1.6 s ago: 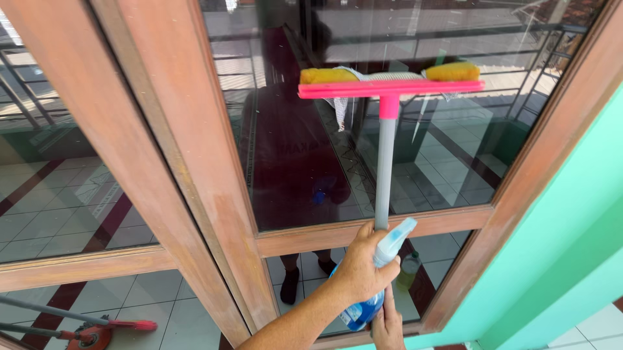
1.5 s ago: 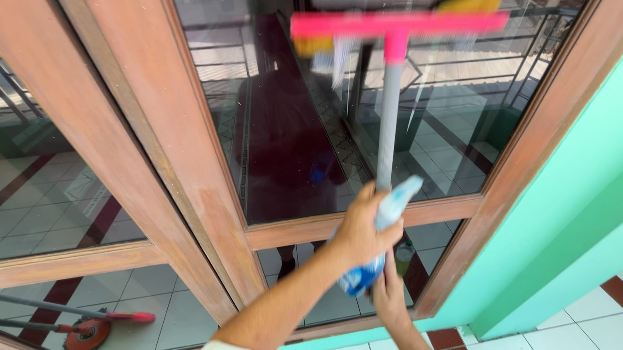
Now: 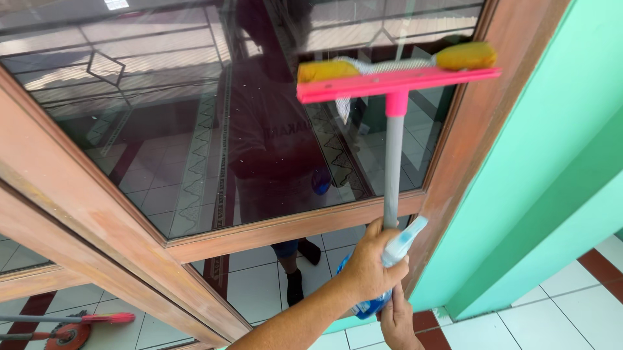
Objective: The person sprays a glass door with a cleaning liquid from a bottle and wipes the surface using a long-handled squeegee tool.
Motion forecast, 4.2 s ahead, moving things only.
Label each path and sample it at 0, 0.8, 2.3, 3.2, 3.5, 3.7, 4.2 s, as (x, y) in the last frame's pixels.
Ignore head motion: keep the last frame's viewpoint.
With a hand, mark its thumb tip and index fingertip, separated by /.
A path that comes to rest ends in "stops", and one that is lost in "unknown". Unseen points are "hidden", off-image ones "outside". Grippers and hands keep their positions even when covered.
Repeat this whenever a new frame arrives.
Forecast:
pink squeegee with grey handle: (393, 160) (374, 182) (331, 123) (297, 141) (310, 233) (312, 234) (311, 203)
spray bottle of blue cleaner: (380, 275) (367, 284) (308, 235) (276, 243) (292, 333) (297, 328) (298, 308)
left hand: (407, 257)/(406, 231) (392, 270)/(391, 248) (327, 230)/(332, 198) (294, 234)/(298, 201) (311, 320)/(315, 295) (314, 318)/(317, 292) (313, 304)/(318, 277)
right hand: (389, 291)/(394, 267) (379, 303)/(383, 281) (329, 264)/(339, 238) (307, 269)/(317, 243) outside/(325, 330) outside/(330, 328) (324, 335)/(331, 310)

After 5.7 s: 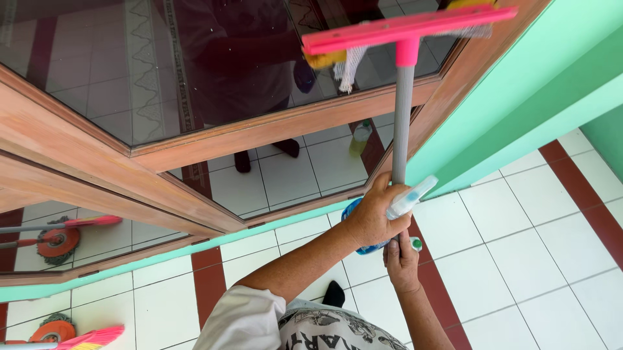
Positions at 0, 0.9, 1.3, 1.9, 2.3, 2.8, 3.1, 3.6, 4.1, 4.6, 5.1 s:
pink squeegee with grey handle: (402, 117) (362, 121) outside (298, 9) (321, 74) (290, 99) (278, 83) (293, 66) (155, 156) (127, 148) (11, 80)
spray bottle of blue cleaner: (382, 218) (365, 229) (337, 251) (293, 292) (273, 301) (249, 321) (237, 337) outside outside outside outside
left hand: (409, 215)/(413, 191) (383, 216)/(384, 191) (352, 245)/(351, 216) (306, 295)/(307, 264) (288, 298)/(285, 267) (264, 312)/(255, 284) (252, 326)/(238, 305) (248, 340)/(231, 318) outside outside outside
right hand: (390, 241)/(399, 219) (370, 235)/(374, 213) (361, 167)/(374, 135) (301, 149)/(317, 111) (304, 195)/(320, 168) (283, 133)/(300, 106) (280, 192)/(291, 165) (274, 144)/(301, 107) (199, 256)/(205, 227) (163, 243)/(175, 215) (63, 166)/(64, 130)

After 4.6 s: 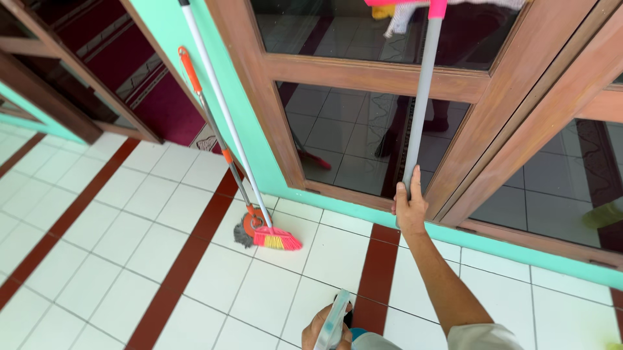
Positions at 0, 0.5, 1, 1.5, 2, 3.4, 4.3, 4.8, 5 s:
pink squeegee with grey handle: (423, 87) outside (410, 27) (401, 43) outside (436, 80) outside outside (358, 112)
spray bottle of blue cleaner: (331, 329) (330, 293) (322, 151) (298, 31) (261, 130) (296, 231) (302, 239) (303, 233) (304, 231)
left hand: (344, 330)/(340, 304) (342, 294)/(336, 268) (334, 138)/(328, 109) outside (277, 126)/(277, 89) (306, 237)/(316, 208) (309, 247)/(319, 218) (311, 241)/(320, 215) (311, 240)/(320, 214)
right hand: (401, 185)/(419, 165) (428, 66)/(462, 30) (386, 159)/(402, 137) (359, 163)/(378, 144) (365, 87)/(385, 56) (389, 194)/(413, 177) (391, 120)/(425, 90) (361, 122)/(384, 103) (343, 186)/(358, 172)

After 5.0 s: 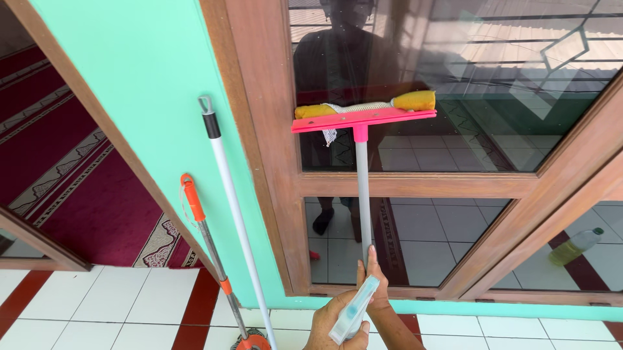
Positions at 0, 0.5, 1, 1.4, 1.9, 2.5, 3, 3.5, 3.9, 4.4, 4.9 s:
pink squeegee with grey handle: (363, 180) (397, 84) (464, 212) (489, 223) (473, 225) (356, 205) (399, 221) (592, 189) outside outside (544, 74)
spray bottle of blue cleaner: (350, 319) (350, 330) (357, 334) (352, 333) outside outside outside outside outside outside (469, 88)
left hand: (363, 328)/(363, 294) (362, 330)/(362, 297) (368, 332)/(362, 302) (367, 327)/(354, 300) outside outside outside (617, 216)/(598, 198) outside outside (490, 35)/(489, 15)
right hand: (359, 256)/(374, 239) (380, 164)/(404, 140) (438, 295)/(457, 278) (466, 243)/(488, 232) (464, 223)/(471, 223) (362, 288)/(360, 277) (436, 314)/(434, 306) (609, 294)/(602, 288) outside outside (509, 191)/(534, 164)

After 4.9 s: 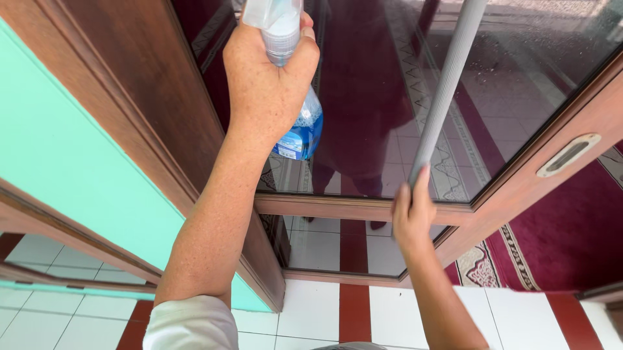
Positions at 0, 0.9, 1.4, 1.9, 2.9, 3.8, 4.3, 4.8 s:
pink squeegee with grey handle: (453, 68) (333, 41) (330, 144) (367, 117) (397, 177) (389, 194) (443, 78) (403, 131)
spray bottle of blue cleaner: (292, 92) (229, 220) (270, 281) (257, 288) (259, 285) (269, 287) (277, 289) (269, 289)
left hand: (309, 34)/(305, 12) (244, 215)/(238, 176) (281, 281)/(285, 251) (270, 287)/(274, 257) (271, 290)/(281, 260) (281, 291)/(289, 262) (288, 292)/(297, 266) (279, 291)/(289, 264)
right hand: (405, 189)/(428, 166) (313, 129)/(333, 101) (317, 235)/(327, 216) (333, 220)/(351, 203) (360, 253)/(377, 241) (358, 263)/(377, 250) (408, 136)/(443, 111) (350, 223)/(374, 208)

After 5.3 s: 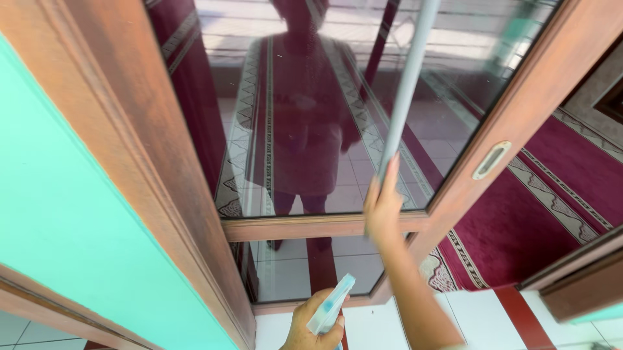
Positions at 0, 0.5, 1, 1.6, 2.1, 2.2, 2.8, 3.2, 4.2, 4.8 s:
pink squeegee with grey handle: (411, 73) (368, 81) (410, 67) (402, 59) (380, 18) (377, 28) (364, 64) (390, 40) (399, 76) (395, 74)
spray bottle of blue cleaner: (329, 316) (323, 309) (376, 244) (375, 228) (359, 238) (359, 221) (346, 245) (367, 157) (365, 236) (365, 218)
left hand: (340, 320)/(345, 294) (332, 309)/(338, 278) (391, 239)/(396, 217) (387, 219)/(378, 185) (371, 227)/(371, 204) (371, 212)/(373, 192) (360, 237)/(362, 217) (388, 144)/(390, 118) (381, 223)/(384, 199) (381, 208)/(382, 190)
right hand: (375, 180)/(398, 157) (336, 194)/(360, 166) (386, 134)/(417, 91) outside (372, 26)/outside outside (352, 95)/(377, 58) outside (391, 85)/(420, 52) (390, 76)/(413, 45)

